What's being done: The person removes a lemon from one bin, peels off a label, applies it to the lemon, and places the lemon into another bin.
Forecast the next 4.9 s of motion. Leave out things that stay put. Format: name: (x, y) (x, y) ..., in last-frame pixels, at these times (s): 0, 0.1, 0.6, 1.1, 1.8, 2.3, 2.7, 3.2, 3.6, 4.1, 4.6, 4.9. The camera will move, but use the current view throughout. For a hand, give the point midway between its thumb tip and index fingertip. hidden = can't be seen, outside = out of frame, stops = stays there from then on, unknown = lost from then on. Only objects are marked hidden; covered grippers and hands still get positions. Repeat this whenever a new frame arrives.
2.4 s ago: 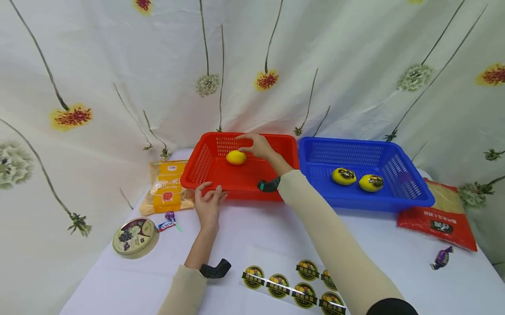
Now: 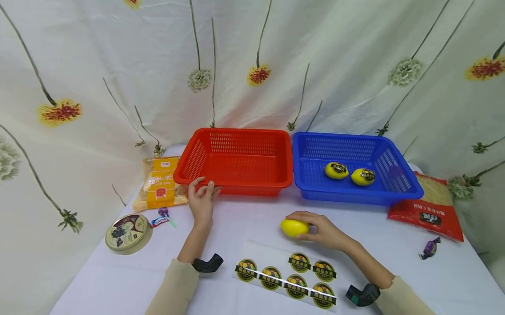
round black and gold sticker: (299, 262) (299, 262) (299, 262) (299, 262) (299, 262) (313, 236) (300, 231) stops
left hand: (198, 179) (198, 179) (260, 228) (270, 255) (268, 252) (279, 226) (285, 227) (284, 227) (284, 227) (283, 227) (284, 225) (283, 223)
right hand: (281, 227) (282, 229) (299, 223) (303, 247) (292, 256) (307, 228) (293, 222) (290, 221) (290, 223) (288, 226) stops

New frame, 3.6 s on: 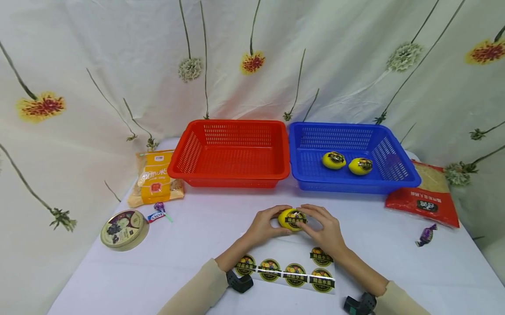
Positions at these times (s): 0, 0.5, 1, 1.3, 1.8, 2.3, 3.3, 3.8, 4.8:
yellow lemon: (291, 220) (290, 220) (291, 219) (291, 221) (293, 221) (293, 221) (293, 222) (294, 221) (324, 162)
round black and gold sticker: (295, 220) (295, 219) (295, 220) (296, 222) (293, 224) (293, 223) (292, 222) (294, 221) (325, 162)
left hand: (281, 220) (281, 220) (282, 217) (281, 215) (280, 216) (278, 212) (285, 221) (288, 222) (318, 160)
right hand: (287, 216) (285, 219) (284, 221) (285, 221) (288, 217) (289, 216) (297, 212) (373, 176) (375, 175)

